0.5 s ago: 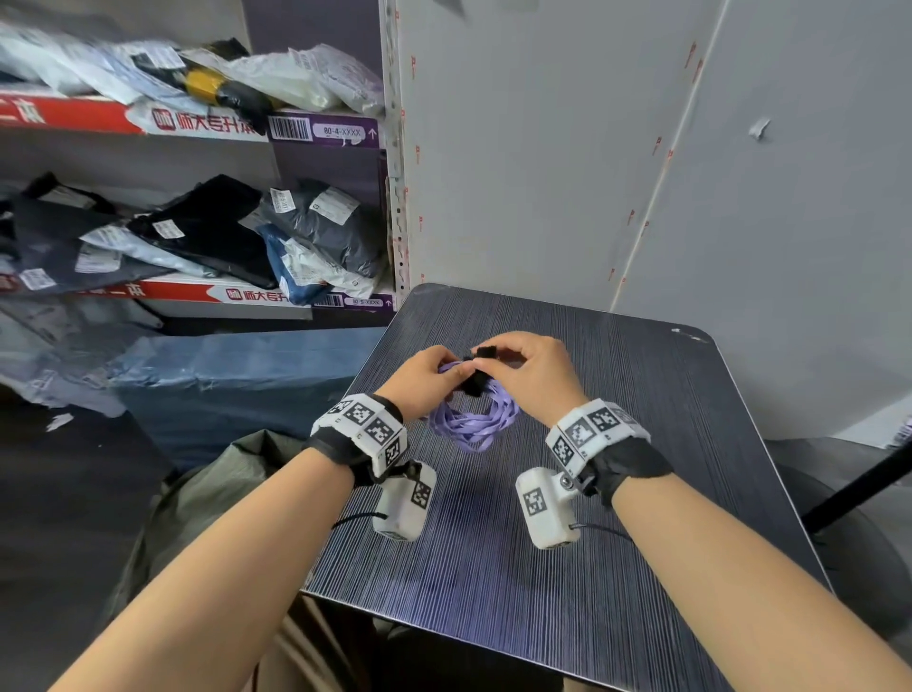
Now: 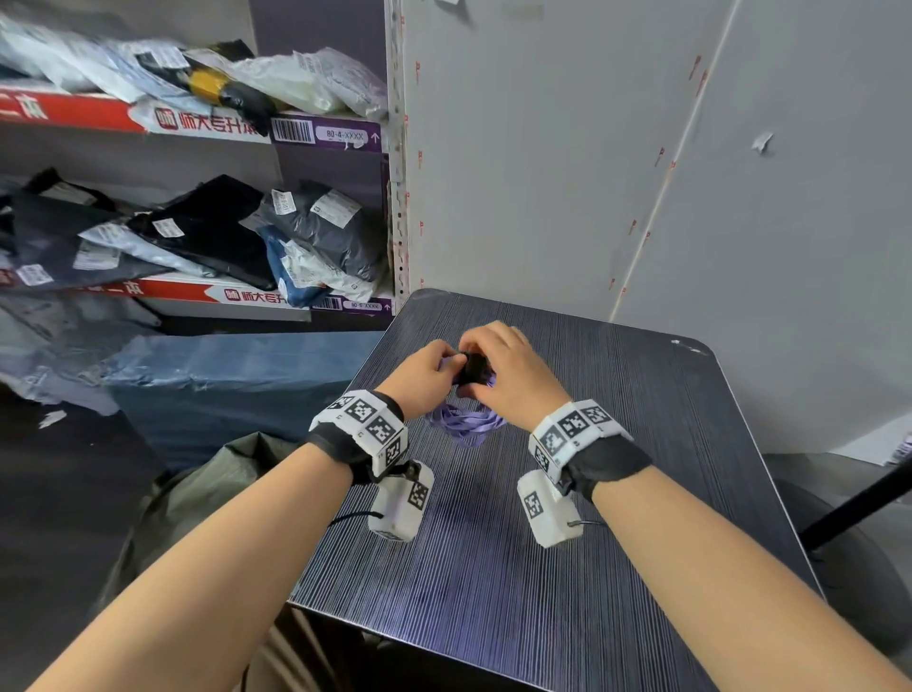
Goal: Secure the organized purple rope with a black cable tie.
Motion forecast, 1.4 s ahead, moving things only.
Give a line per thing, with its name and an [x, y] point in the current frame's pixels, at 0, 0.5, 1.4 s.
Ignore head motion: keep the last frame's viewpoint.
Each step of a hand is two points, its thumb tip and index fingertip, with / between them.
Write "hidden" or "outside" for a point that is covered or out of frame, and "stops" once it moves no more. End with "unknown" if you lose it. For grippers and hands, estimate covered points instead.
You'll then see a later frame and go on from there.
coiled purple rope with black tie: [467, 402] [464, 361] [451, 315]
left hand: [461, 353]/[457, 364] [478, 341]/[453, 311] [438, 310]/[434, 301]
right hand: [462, 393]/[460, 352] [472, 347]/[472, 324] [454, 313]/[466, 308]

